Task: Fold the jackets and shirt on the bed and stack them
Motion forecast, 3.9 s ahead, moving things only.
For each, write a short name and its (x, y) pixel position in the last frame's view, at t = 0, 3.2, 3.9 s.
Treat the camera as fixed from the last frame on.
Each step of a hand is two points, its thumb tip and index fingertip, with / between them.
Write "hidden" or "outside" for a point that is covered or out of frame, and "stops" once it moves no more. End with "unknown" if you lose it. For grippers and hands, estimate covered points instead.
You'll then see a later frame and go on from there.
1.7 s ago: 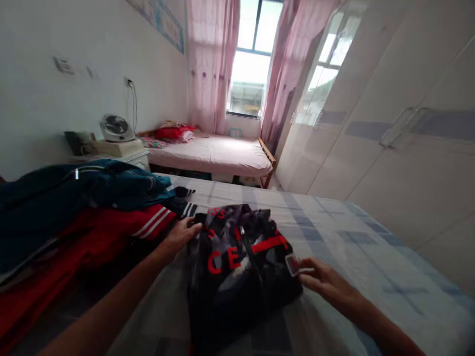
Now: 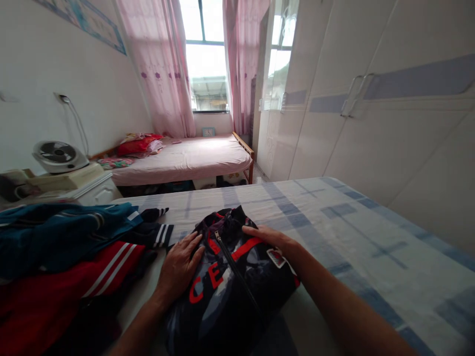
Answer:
black jacket with red lettering: (232, 279) (342, 217) (342, 217)
teal jacket with grey sleeves: (63, 232) (25, 215) (261, 280)
left hand: (202, 248)/(203, 236) outside/(6, 136) (187, 246)/(189, 228)
right hand: (246, 228)/(243, 239) (318, 235)/(316, 222) (316, 234)/(318, 221)

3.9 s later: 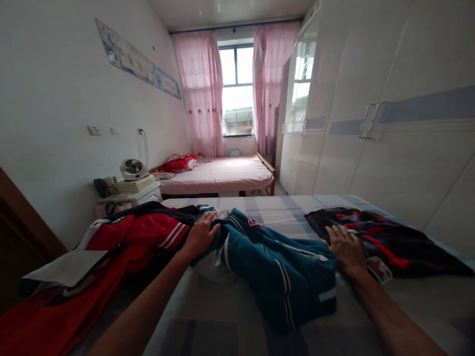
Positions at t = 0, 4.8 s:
teal jacket with grey sleeves: (271, 265) (257, 233)
right hand: (325, 238)/(329, 228) (353, 244)/(340, 235)

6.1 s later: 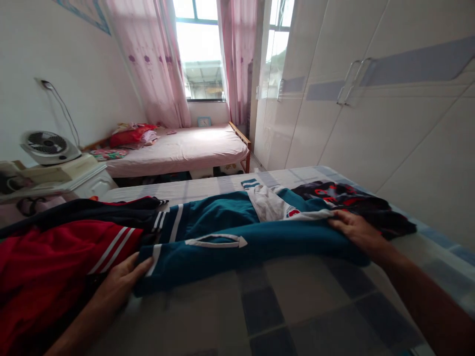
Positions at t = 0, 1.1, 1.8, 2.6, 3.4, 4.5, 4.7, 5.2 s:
teal jacket with grey sleeves: (241, 235) (240, 238) (253, 243) (239, 244) (241, 244) (245, 247) (247, 246) (253, 247)
left hand: (155, 260)/(154, 256) (209, 289)/(217, 255) (183, 237)/(179, 223) (168, 254)/(172, 238) (185, 214)/(188, 205) (200, 236)/(198, 222) stops
right hand: (330, 223)/(322, 218) (284, 183)/(284, 185) (306, 235)/(289, 224) (308, 225)/(296, 219) (274, 192)/(273, 189) (254, 203)/(256, 205) (251, 206)/(251, 206) (275, 131)/(275, 131)

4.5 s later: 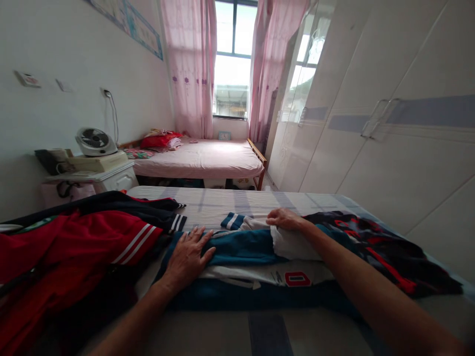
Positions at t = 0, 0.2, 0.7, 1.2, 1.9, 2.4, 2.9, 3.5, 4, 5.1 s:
teal jacket with grey sleeves: (256, 267) (257, 266) (268, 269) (266, 270) (270, 271) (261, 271) (263, 267) (260, 268) (261, 270) (265, 266)
left hand: (214, 246)/(213, 231) (212, 248)/(213, 231) (213, 247)/(212, 230) (257, 336)/(264, 288) (207, 239)/(203, 228) (185, 247)/(187, 230) (187, 241)/(192, 233) (188, 235)/(185, 239) (192, 226)/(194, 221) (272, 287)/(269, 258)
right hand: (270, 222)/(271, 225) (266, 224)/(266, 225) (304, 157)/(303, 157) (286, 270)/(279, 270) (328, 254)/(318, 251) (318, 240)/(312, 241) (278, 248)/(272, 234) (300, 239)/(292, 238) (292, 238)/(285, 227) (387, 295)/(376, 287)

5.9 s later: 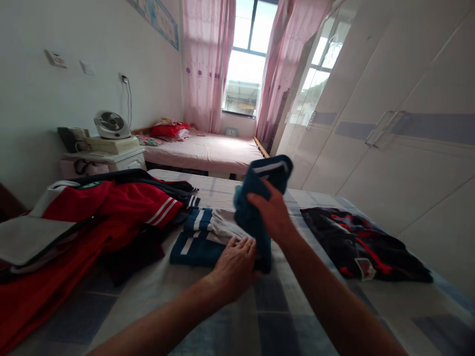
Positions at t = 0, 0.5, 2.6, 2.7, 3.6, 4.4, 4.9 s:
teal jacket with grey sleeves: (237, 225) (216, 235) (369, 234) (370, 235) (382, 248) stops
red, white and black zip jacket: (111, 208) (111, 208) (111, 208) (111, 208) (111, 208) (107, 198) (241, 187)
left hand: (259, 275)/(260, 246) (201, 276)/(203, 271) (248, 235)/(254, 244) (249, 235)/(255, 245) (196, 219)/(200, 212) (85, 154)/(99, 154) (243, 130)/(253, 132)
right hand: (246, 195)/(245, 187) (238, 202)/(242, 196) (374, 244)/(372, 244) unknown

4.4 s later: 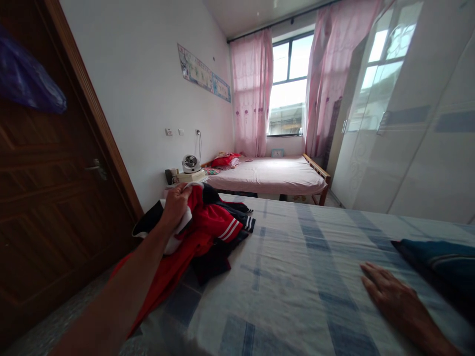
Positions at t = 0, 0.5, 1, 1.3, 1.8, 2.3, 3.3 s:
red, white and black zip jacket: (199, 216) (296, 207) (306, 280) (306, 280) (310, 258) (371, 289) (317, 269)
left hand: (192, 187)/(197, 187) (297, 162)/(306, 161) (267, 249)/(267, 242) (271, 324)/(260, 275) (228, 232)/(230, 230) (241, 155)/(239, 150) (285, 299)/(276, 284)
right hand: (364, 280)/(359, 267) (365, 278)/(361, 264) (382, 273)/(374, 260) (377, 266)/(364, 252) (453, 244)/(438, 231) outside (379, 287)/(371, 295)

